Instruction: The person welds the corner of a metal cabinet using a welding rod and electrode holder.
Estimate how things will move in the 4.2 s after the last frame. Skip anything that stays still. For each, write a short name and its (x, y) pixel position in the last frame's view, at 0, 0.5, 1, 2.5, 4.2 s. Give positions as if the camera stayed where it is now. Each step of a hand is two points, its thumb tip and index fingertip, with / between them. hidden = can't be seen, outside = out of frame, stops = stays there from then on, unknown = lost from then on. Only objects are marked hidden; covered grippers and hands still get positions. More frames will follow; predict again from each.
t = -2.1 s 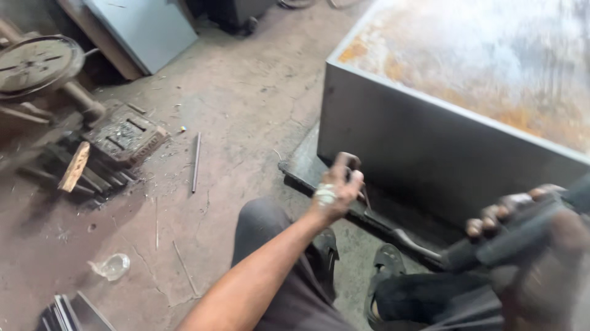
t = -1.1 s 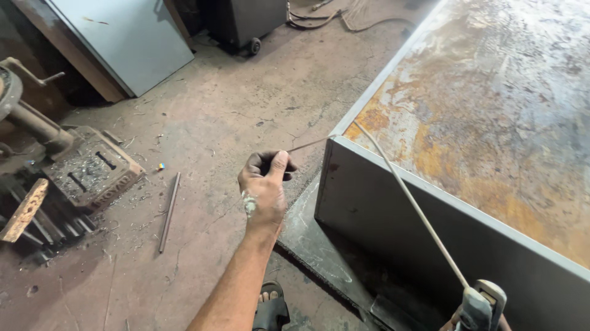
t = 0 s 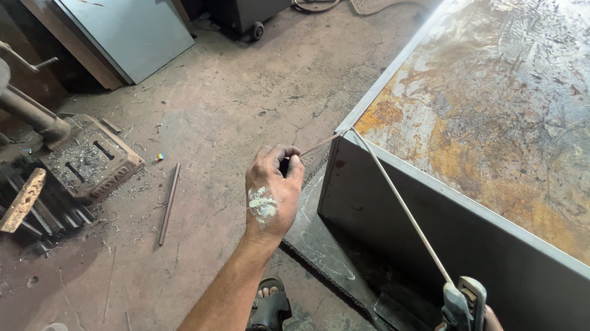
electrode holder with welding electrode: (464, 306) (472, 309) (457, 300) (448, 294) hidden
right hand: (469, 307)/(469, 283) (468, 308)/(467, 280) (460, 311)/(457, 282) (427, 312)/(446, 277) unknown

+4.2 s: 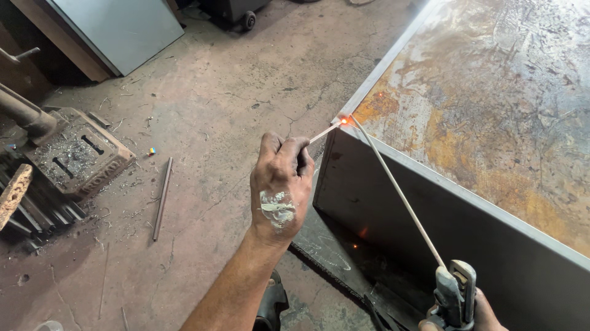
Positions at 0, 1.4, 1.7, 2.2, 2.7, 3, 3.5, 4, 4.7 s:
electrode holder with welding electrode: hidden (449, 301) (448, 303) (448, 296) (446, 300) (460, 293) (435, 286) (440, 285) (439, 277)
short thin metal filler rod: (322, 134) (320, 132) (314, 137) (306, 137) (304, 137) (303, 137) (287, 132) (291, 123) (295, 112)
left hand: (306, 151)/(305, 141) (309, 138)/(310, 135) (301, 137)/(304, 138) (289, 137)/(288, 142) (288, 140)/(289, 152) (287, 138)/(287, 149) (270, 135)/(269, 152) (281, 150)/(281, 161) (277, 111)/(275, 134)

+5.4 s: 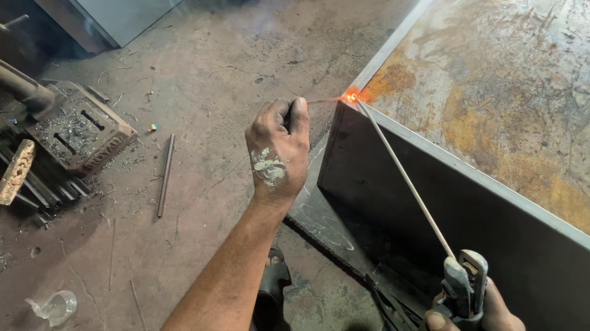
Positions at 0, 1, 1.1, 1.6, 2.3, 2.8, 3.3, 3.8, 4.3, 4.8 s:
electrode holder with welding electrode: (463, 287) (468, 289) (463, 286) (458, 285) (466, 284) (470, 284) (462, 278) (468, 275) (462, 270) (472, 271)
short thin metal filler rod: (322, 100) (326, 98) (326, 97) (321, 99) (329, 95) (326, 94) (322, 92) (317, 90) (314, 90) (313, 87)
left hand: (301, 99)/(298, 120) (302, 95)/(299, 121) (303, 95)/(299, 120) (301, 98)/(304, 120) (306, 92)/(302, 117) (305, 94)/(307, 108) (298, 89)/(293, 112) (293, 87)/(291, 114) (292, 85)/(290, 107) (289, 84)/(289, 107)
right hand: (434, 302)/(463, 263) (438, 306)/(465, 263) (434, 304)/(460, 262) (430, 305)/(453, 264) (435, 305)/(459, 264) (438, 303)/(462, 260) (433, 302)/(453, 256) (438, 301)/(454, 255) (434, 301)/(451, 250) (441, 297)/(458, 248)

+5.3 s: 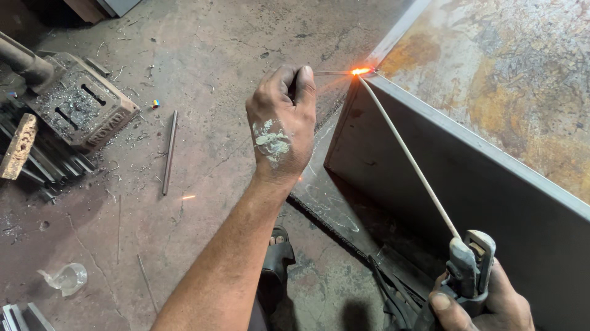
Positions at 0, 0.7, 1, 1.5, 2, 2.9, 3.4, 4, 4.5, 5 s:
electrode holder with welding electrode: (468, 268) (492, 286) (473, 265) (478, 268) (482, 264) (476, 255) (475, 258) (479, 254) stops
short thin metal filler rod: (329, 73) (337, 97) (388, 177) hidden hidden hidden hidden hidden hidden hidden
left hand: (305, 67)/(308, 88) (311, 83)/(305, 105) (375, 158)/(365, 167) (438, 279)/(433, 261) (449, 295)/(456, 277) (447, 281)/(453, 270) (441, 283)/(447, 276) (450, 285)/(450, 272) (444, 279)/(455, 263) (444, 281)/(449, 274)
right hand: (439, 293)/(458, 247) (455, 299)/(490, 259) (447, 290)/(470, 249) (458, 294)/(478, 253) (458, 289)/(481, 251) (456, 276)/(478, 239) (455, 280)/(474, 239) (450, 274)/(471, 239) (454, 274)/(478, 235) (455, 277)/(479, 238)

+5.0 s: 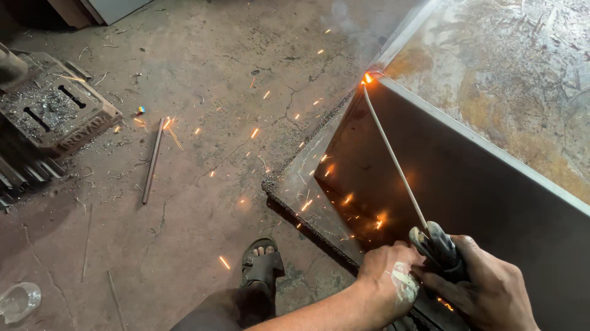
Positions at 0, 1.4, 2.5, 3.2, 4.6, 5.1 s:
electrode holder with welding electrode: (438, 250) (442, 245) (432, 245) (429, 247) (428, 238) (421, 242)
left hand: (413, 281)/(417, 274) (418, 266)/(424, 281) (410, 275)/(414, 272) (405, 280)/(408, 274) (405, 272)/(410, 253) (404, 272)/(400, 273)
right hand: (423, 275)/(438, 237) (421, 266)/(439, 230) (413, 267)/(430, 230) (413, 266)/(429, 232) (408, 261)/(424, 227) (409, 267)/(422, 229)

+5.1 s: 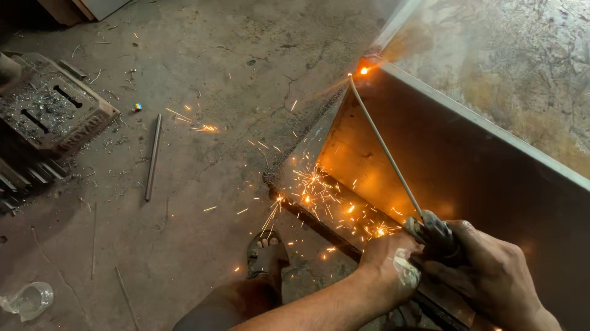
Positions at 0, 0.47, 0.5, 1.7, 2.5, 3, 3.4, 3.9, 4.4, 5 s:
electrode holder with welding electrode: (435, 237) (444, 234) (444, 234) (438, 214) (491, 239) outside outside outside outside outside
left hand: (418, 268)/(414, 269) (418, 254)/(409, 251) (416, 254)/(409, 251) (419, 258)/(429, 258) (392, 224)/(389, 222) (556, 273)/(555, 285) outside outside outside outside
right hand: (422, 262)/(435, 223) (431, 261)/(444, 219) (430, 260)/(444, 219) (420, 236)/(438, 208) (457, 251)/(493, 222) outside outside outside outside outside

